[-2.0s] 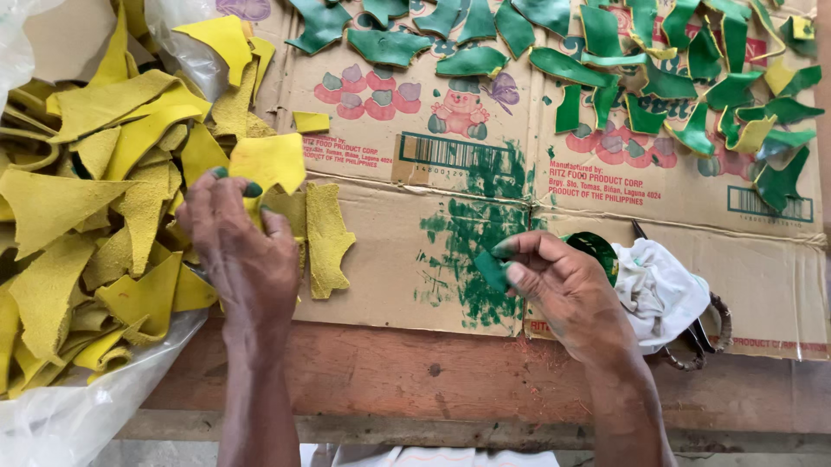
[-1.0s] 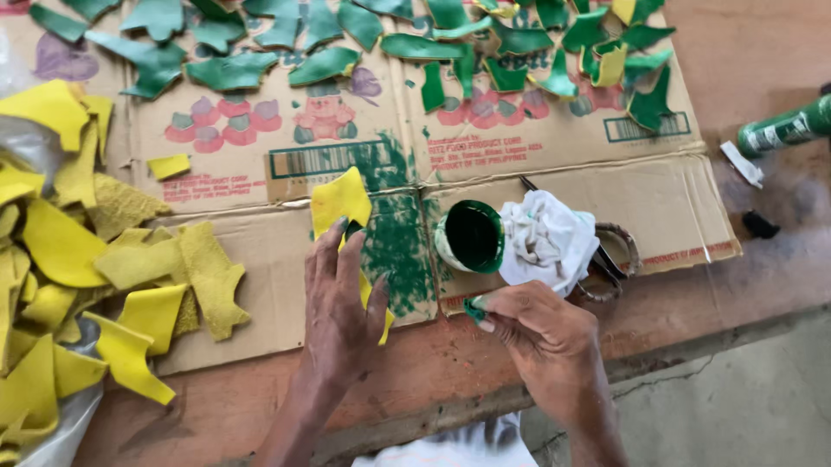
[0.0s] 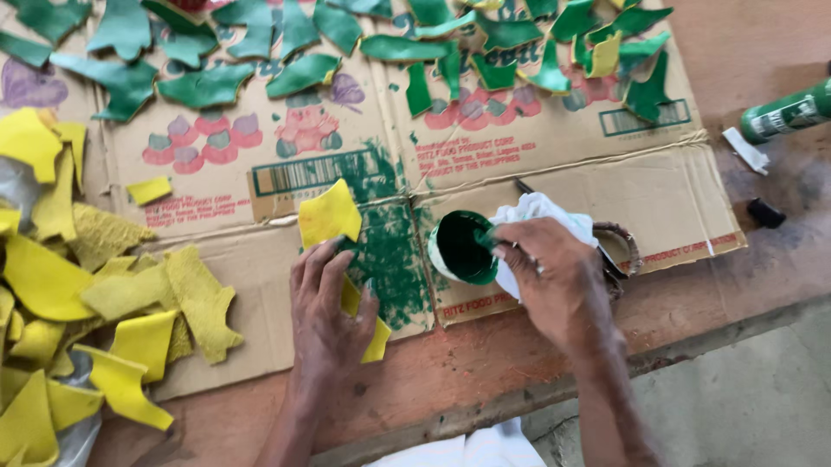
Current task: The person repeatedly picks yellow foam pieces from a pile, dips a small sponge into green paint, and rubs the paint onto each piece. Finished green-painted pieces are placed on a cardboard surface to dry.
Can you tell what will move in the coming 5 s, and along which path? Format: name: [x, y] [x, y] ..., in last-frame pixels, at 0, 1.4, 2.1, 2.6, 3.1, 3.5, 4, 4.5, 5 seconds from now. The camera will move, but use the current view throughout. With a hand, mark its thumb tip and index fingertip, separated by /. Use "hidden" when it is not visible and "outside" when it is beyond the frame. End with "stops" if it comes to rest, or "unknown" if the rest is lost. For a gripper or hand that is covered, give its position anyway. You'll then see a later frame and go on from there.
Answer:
long notched foam piece: [338, 246] [332, 278] stops
white cloth rag: [552, 221] [552, 221] [592, 241] stops
left hand: [366, 291]/[350, 254] [473, 286]/[442, 222] [556, 343]/[564, 330] [509, 379]/[518, 321] [463, 367]/[474, 336] [408, 358]/[415, 331] [428, 375]/[437, 348] [558, 340]/[572, 293] [553, 318]/[567, 300]
right hand: [497, 248]/[495, 232] [494, 232]/[485, 224] [488, 228]/[480, 237] [486, 241]/[484, 228] [496, 243]/[493, 227] [494, 245]/[492, 228] [490, 242]/[485, 228] [498, 246]/[493, 229] [500, 247]/[494, 232]

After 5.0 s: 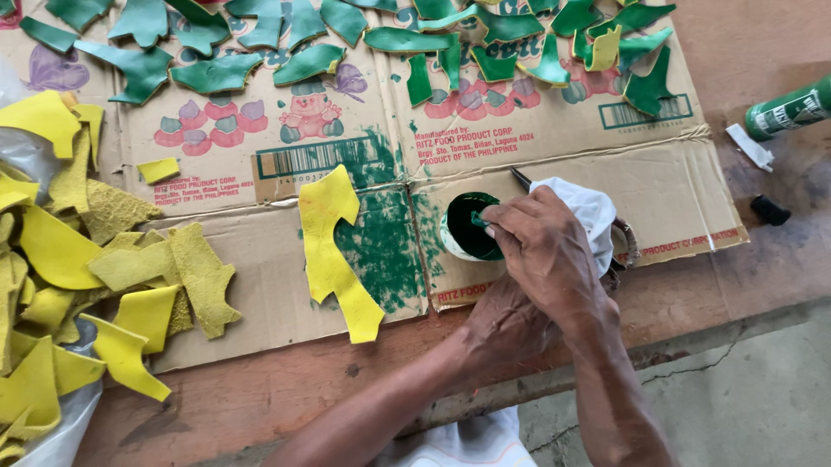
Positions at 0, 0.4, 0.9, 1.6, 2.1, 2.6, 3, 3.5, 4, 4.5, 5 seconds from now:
small green-stained sponge: [479, 219] [484, 220] [485, 223] [469, 235] [468, 228] [473, 230] [484, 223] [489, 220] [476, 211] [335, 184] [346, 225]
white cloth rag: [584, 219] [591, 215] [653, 302] [630, 385] hidden hidden hidden hidden hidden hidden hidden
small can of green paint: [471, 227] [471, 227] [471, 227] [471, 227] [471, 227] [471, 227] [471, 227] [487, 228] [490, 237] stops
left hand: [551, 304]/[565, 287] [569, 293]/[586, 265] [607, 367]/[637, 347] [612, 428]/[637, 411] [573, 432]/[594, 419] [529, 426]/[553, 411] [461, 307]/[438, 249] [483, 299]/[453, 225] [423, 297]/[414, 244] [313, 297]/[314, 251] [317, 294]/[310, 250]
right hand: [493, 230]/[487, 214] [496, 228]/[490, 214] [503, 234]/[494, 217] [489, 243]/[474, 230] [486, 241]/[470, 227] [488, 237]/[480, 220] [494, 231]/[491, 212] [503, 228]/[499, 210] [487, 213]/[486, 208] [347, 187]/[335, 171] [354, 226]/[343, 220]

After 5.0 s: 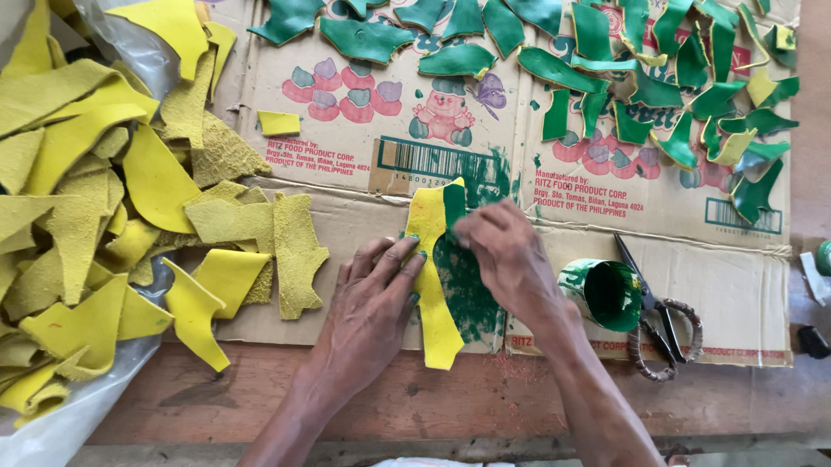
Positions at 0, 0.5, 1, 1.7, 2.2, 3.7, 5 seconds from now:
long notched foam piece: [432, 270] [427, 274] [420, 272] [414, 271] [412, 275] [431, 269] [443, 273]
small green-stained sponge: [458, 236] [457, 185] [472, 212] [424, 234] [409, 231] [452, 235] [443, 228]
left hand: [410, 298]/[418, 252] [407, 304]/[416, 256] [403, 304]/[414, 257] [400, 319]/[406, 286] [402, 315]/[404, 294] [398, 309]/[397, 285] [415, 302]/[409, 292]
right hand: [465, 239]/[458, 231] [464, 190]/[461, 176] [469, 216]/[466, 205] [434, 224]/[430, 215] [423, 230]/[420, 222] [457, 242]/[454, 232] [449, 241]/[449, 234]

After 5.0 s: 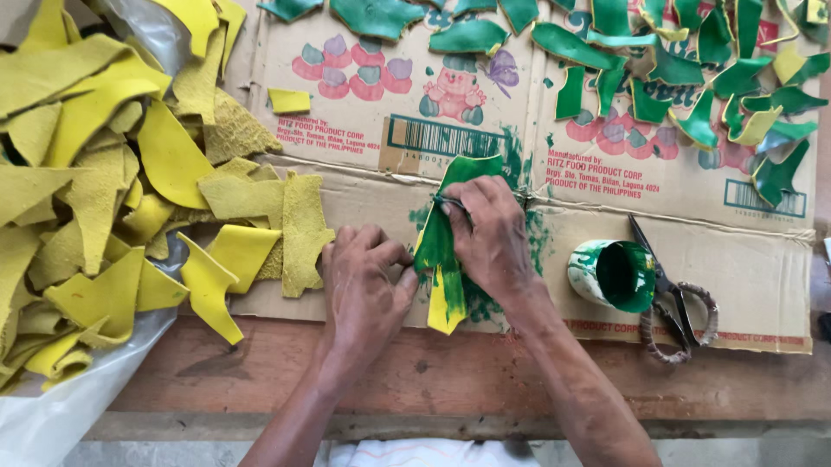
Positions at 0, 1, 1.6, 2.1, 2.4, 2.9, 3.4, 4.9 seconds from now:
long notched foam piece: [443, 244] [444, 239] [446, 247] [459, 250] [463, 249] [455, 242] [448, 240] [446, 248]
small green-stained sponge: [444, 201] [427, 309] [459, 298] [529, 257] [525, 177] [516, 221] [476, 247] [487, 176]
left hand: [415, 274]/[409, 264] [411, 273]/[407, 261] [414, 275]/[410, 265] [406, 281]/[417, 262] [423, 290]/[420, 246] [428, 290]/[415, 261] [426, 289]/[413, 267] [423, 292]/[412, 276]
right hand: [450, 215]/[451, 207] [441, 311]/[430, 300] [466, 303]/[456, 298] [520, 257]/[521, 248] [525, 179]/[528, 166] [513, 229]/[509, 220] [490, 242]/[480, 231] [487, 181]/[486, 167]

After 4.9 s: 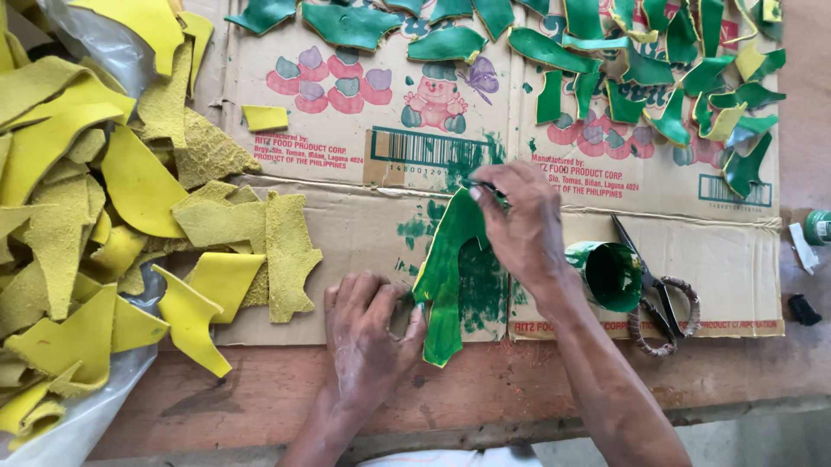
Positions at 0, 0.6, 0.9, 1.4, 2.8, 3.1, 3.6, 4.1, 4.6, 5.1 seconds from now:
long notched foam piece: [444, 270] [448, 277] [448, 277] [448, 277] [448, 277] [448, 277] [455, 295] [454, 289] [460, 291] [465, 286]
small green-stained sponge: [476, 187] [425, 330] [481, 195] [432, 305] [454, 214] [417, 333] [492, 215] [455, 270] [467, 253] [446, 336]
left hand: [419, 309]/[406, 295] [396, 322]/[392, 294] [393, 320]/[393, 290] [399, 319]/[403, 291] [407, 323]/[399, 274] [393, 321]/[394, 271] [415, 286]/[412, 272] [416, 292]/[415, 277] [418, 290]/[421, 269] [418, 288]/[422, 265]
right hand: [476, 192]/[475, 178] [440, 324]/[437, 314] [478, 198]/[478, 186] [444, 310]/[436, 294] [456, 215]/[454, 202] [433, 345]/[423, 331] [489, 216]/[489, 203] [456, 278]/[452, 266] [474, 258]/[472, 244] [456, 341]/[454, 327]

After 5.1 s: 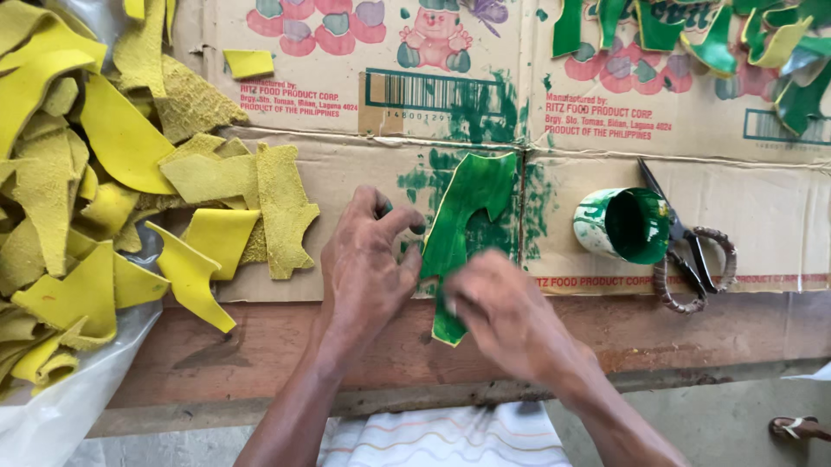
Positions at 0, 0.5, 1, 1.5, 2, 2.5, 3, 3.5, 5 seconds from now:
long notched foam piece: [453, 240] [449, 241] [461, 245] [472, 170] [471, 183] [456, 188] [441, 183] [434, 185] [645, 143]
small green-stained sponge: [445, 297] [427, 345] [511, 264] [474, 227] [491, 229] [488, 95] [477, 125] [462, 123] [677, 323]
left hand: [416, 248]/[419, 224] [413, 247]/[417, 226] [431, 281]/[428, 201] [442, 218]/[435, 157] [437, 220]/[430, 143] [427, 240]/[420, 163] [421, 243]/[407, 161] [421, 245]/[398, 158] [523, 158]/[522, 24]
right hand: [456, 302]/[453, 288] [440, 361]/[433, 344] [506, 270]/[510, 254] [473, 232]/[471, 217] [490, 237]/[487, 224] [490, 101]/[491, 82] [485, 131]/[482, 116] [468, 129]/[462, 117] [670, 334]/[703, 323]

